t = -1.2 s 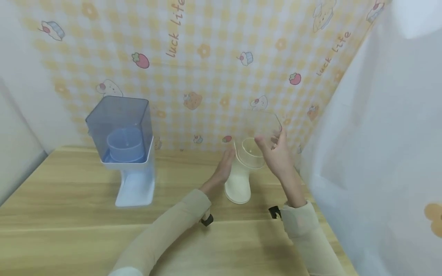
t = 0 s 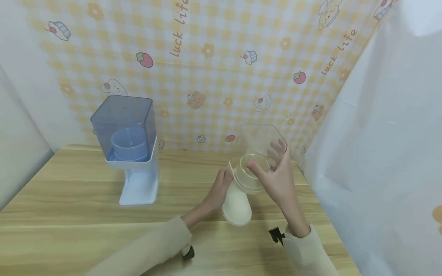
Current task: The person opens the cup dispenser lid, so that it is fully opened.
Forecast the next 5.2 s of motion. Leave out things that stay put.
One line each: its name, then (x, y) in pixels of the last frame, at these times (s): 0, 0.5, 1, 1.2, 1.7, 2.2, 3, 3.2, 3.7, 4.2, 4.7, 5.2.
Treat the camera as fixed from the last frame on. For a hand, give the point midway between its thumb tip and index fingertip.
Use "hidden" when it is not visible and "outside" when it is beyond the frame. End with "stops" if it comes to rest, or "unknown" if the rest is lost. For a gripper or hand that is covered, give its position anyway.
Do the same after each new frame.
cream cup dispenser base: (244, 188) (239, 204) (240, 206) (240, 206) (239, 206) (243, 204) (244, 205) (244, 206) (243, 204) stops
clear dispenser lid: (260, 153) (254, 168) (258, 172) (257, 172) (254, 170) (261, 172) (262, 171) (262, 173) (259, 167) (282, 163) (287, 161) (313, 166)
left hand: (230, 171) (231, 188) (236, 193) (235, 191) (235, 191) (238, 193) (239, 193) (240, 193) (239, 192) (238, 191) stops
right hand: (263, 150) (261, 166) (265, 166) (263, 165) (257, 166) (267, 163) (268, 162) (266, 164) (263, 162) (292, 165) (305, 156) (333, 155)

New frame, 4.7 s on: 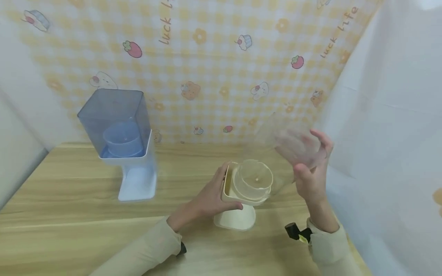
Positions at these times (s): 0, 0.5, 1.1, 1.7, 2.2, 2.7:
clear dispenser lid: (285, 151) (312, 155) (292, 167) (290, 168) (286, 171) (286, 171)
left hand: (236, 183) (234, 183) (234, 184) (234, 184) (230, 185) (219, 188)
right hand: (304, 145) (334, 143) (291, 166) (287, 168) (286, 164) (255, 166)

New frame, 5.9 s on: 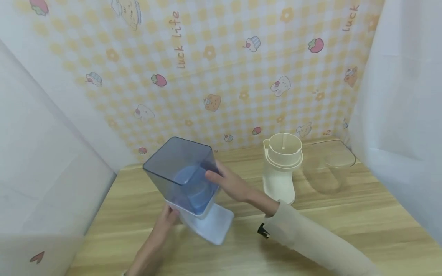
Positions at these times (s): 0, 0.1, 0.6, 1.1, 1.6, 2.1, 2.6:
light blue cup dispenser base: (203, 215) (206, 218) (212, 216) (214, 215) (214, 214) stops
translucent blue dispenser lid: (183, 174) (188, 177) (195, 175) (196, 173) (197, 171) (193, 169) (199, 169)
left hand: (176, 200) (182, 207) (198, 207) (202, 206) stops
right hand: (198, 163) (203, 167) (210, 155) (202, 173) (202, 167) (197, 172) (200, 166)

